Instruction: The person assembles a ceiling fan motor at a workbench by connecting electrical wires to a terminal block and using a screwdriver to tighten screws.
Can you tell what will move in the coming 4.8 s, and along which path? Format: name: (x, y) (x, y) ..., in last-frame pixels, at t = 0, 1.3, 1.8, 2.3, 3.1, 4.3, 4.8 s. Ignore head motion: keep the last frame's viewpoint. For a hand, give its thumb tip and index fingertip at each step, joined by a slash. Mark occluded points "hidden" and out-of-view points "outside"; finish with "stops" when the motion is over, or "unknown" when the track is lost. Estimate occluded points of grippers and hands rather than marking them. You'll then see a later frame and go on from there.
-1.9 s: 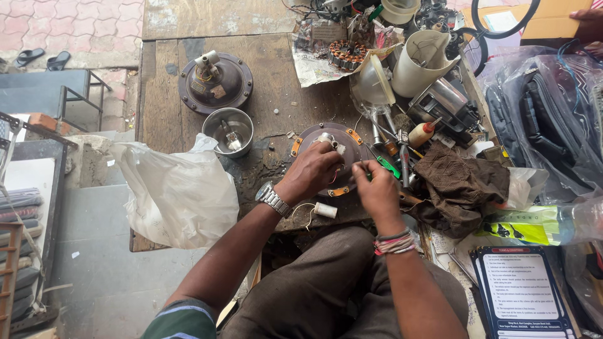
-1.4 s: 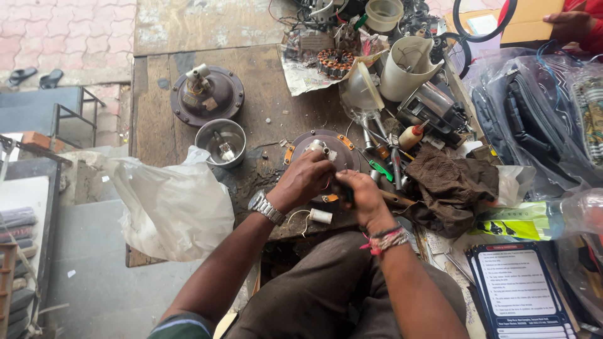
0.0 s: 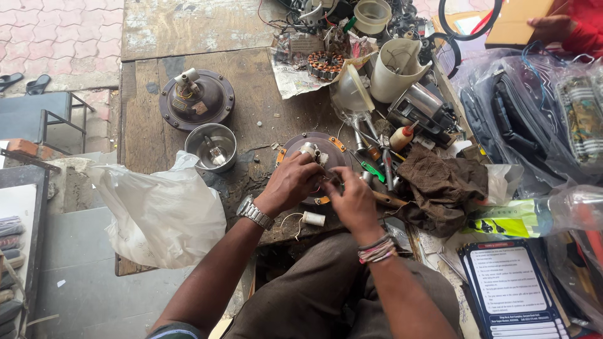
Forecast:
green-handled screwdriver: (365, 174) (367, 166) (368, 168) (368, 168) (343, 182) stops
left hand: (320, 181)/(321, 174) (320, 175)/(314, 170) (315, 173)/(308, 173) (313, 172)/(309, 174) (315, 171)/(312, 166) stops
right hand: (326, 180)/(331, 176) (365, 167)/(369, 177) (374, 168)/(378, 179) (375, 170)/(379, 180) (334, 183)/(337, 172) (336, 179)/(335, 172) (337, 181)/(341, 177)

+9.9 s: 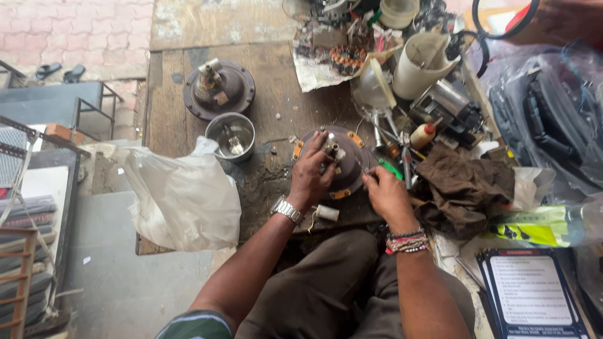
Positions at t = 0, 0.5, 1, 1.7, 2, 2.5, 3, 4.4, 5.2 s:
left hand: (333, 164)/(330, 162) (334, 165)/(331, 162) (334, 164)/(329, 162) (322, 152)/(320, 150) (311, 143)/(311, 142) (313, 145)/(313, 143) (333, 163)/(332, 160) stops
right hand: (364, 174)/(369, 174) (364, 178)/(368, 176) (366, 173)/(380, 164) (359, 166)/(367, 154) (352, 167)/(358, 150) (356, 169)/(359, 154) (364, 172)/(373, 161) (354, 177)/(363, 174) (355, 175)/(361, 171)

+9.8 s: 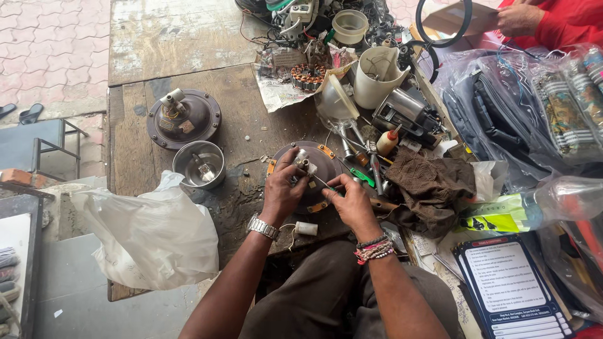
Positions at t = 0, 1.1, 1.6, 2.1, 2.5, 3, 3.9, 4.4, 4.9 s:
green-handled screwdriver: (333, 190) (328, 192) (349, 186) (355, 194) (327, 201) (327, 196) (327, 190) (331, 191) (336, 189)
left hand: (306, 179)/(305, 173) (306, 179)/(304, 175) (305, 184)/(304, 179) (288, 205)/(280, 190) (304, 211)/(302, 208) (297, 183)/(292, 182) (299, 171)/(300, 175) (296, 200)/(297, 206) (289, 191)/(299, 181)
right hand: (324, 190)/(330, 185) (327, 184)/(322, 187) (346, 183)/(342, 186) (339, 196)/(342, 191) (310, 196)/(311, 197) (310, 196)/(312, 193) (310, 188)/(316, 186) (312, 188)/(310, 188) (320, 189)/(318, 189)

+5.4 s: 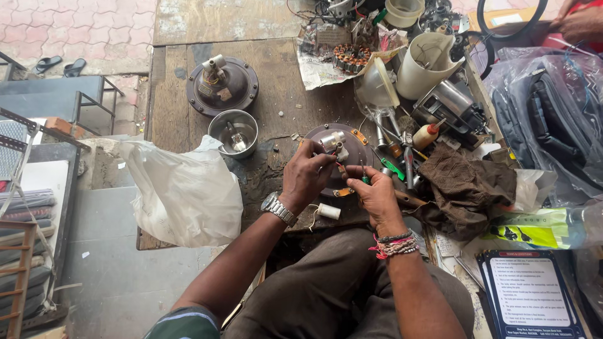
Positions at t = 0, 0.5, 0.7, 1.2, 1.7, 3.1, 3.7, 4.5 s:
green-handled screwdriver: (365, 179) (368, 180) (368, 177) (364, 179) (367, 178) (366, 178) (382, 175) (358, 180)
left hand: (334, 165)/(333, 159) (342, 175)/(339, 169) (341, 174)/(338, 169) (344, 176)/(340, 171) (337, 169)/(339, 164) (339, 174)/(337, 168) (332, 163)/(329, 159) (333, 161)/(331, 157)
right hand: (347, 179)/(347, 170) (351, 175)/(351, 171) (353, 172)/(354, 164) (350, 171)/(352, 167) (351, 173)/(352, 165) (350, 173)/(353, 170) (366, 172)/(369, 171) (352, 179)/(355, 172)

